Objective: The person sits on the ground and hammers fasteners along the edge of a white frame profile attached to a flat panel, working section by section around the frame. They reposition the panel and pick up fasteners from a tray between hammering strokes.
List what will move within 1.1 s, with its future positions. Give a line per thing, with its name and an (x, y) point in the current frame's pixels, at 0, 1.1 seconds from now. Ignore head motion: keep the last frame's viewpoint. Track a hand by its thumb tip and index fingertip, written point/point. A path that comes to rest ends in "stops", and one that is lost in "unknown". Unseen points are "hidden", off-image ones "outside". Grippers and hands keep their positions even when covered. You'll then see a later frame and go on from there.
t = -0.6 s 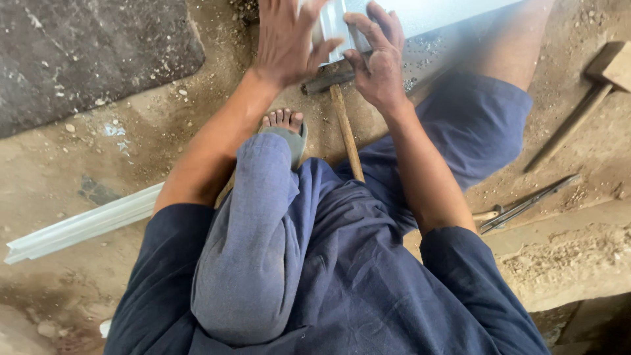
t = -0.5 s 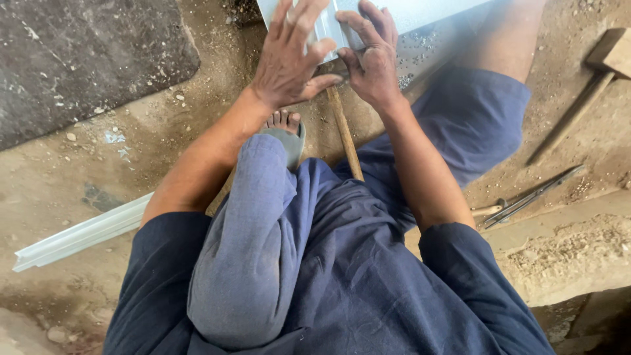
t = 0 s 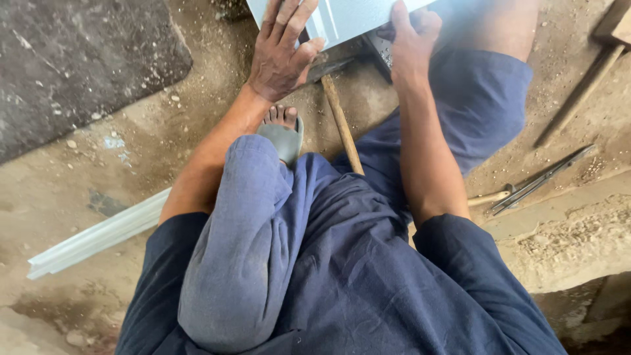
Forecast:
right hand: outside/(393, 8) (402, 31)/(399, 44)

